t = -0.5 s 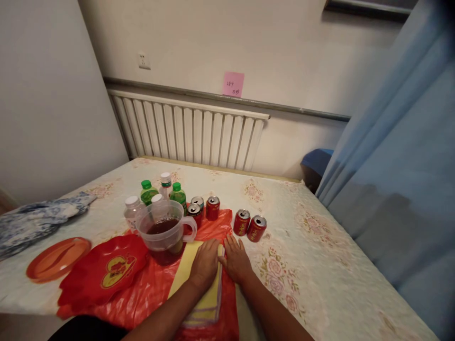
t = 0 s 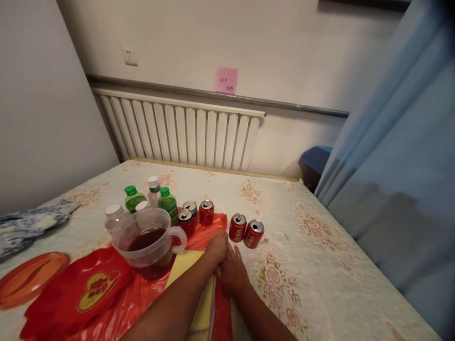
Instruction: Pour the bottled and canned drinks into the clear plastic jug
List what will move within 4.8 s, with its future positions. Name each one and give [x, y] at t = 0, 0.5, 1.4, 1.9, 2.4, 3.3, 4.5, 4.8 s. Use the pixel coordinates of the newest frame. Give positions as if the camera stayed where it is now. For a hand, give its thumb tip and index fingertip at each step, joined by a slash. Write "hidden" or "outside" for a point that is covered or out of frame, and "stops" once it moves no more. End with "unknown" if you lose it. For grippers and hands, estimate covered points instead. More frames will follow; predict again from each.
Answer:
right hand: [215, 267]/[216, 244] [214, 267]/[216, 245] [214, 273]/[218, 250] [219, 290]/[219, 263] [222, 287]/[220, 264] [219, 286]/[221, 266] stops

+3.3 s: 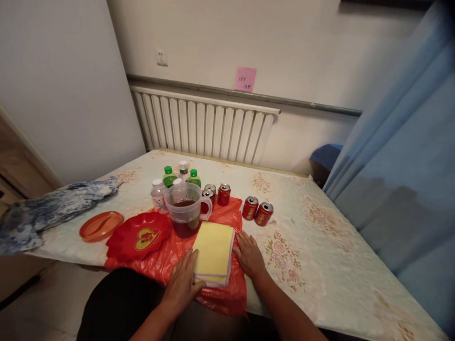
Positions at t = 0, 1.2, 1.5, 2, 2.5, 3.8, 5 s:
left hand: [198, 280]/[196, 252] [201, 259]/[202, 243] [212, 265]/[213, 245] [221, 251]/[220, 234] stops

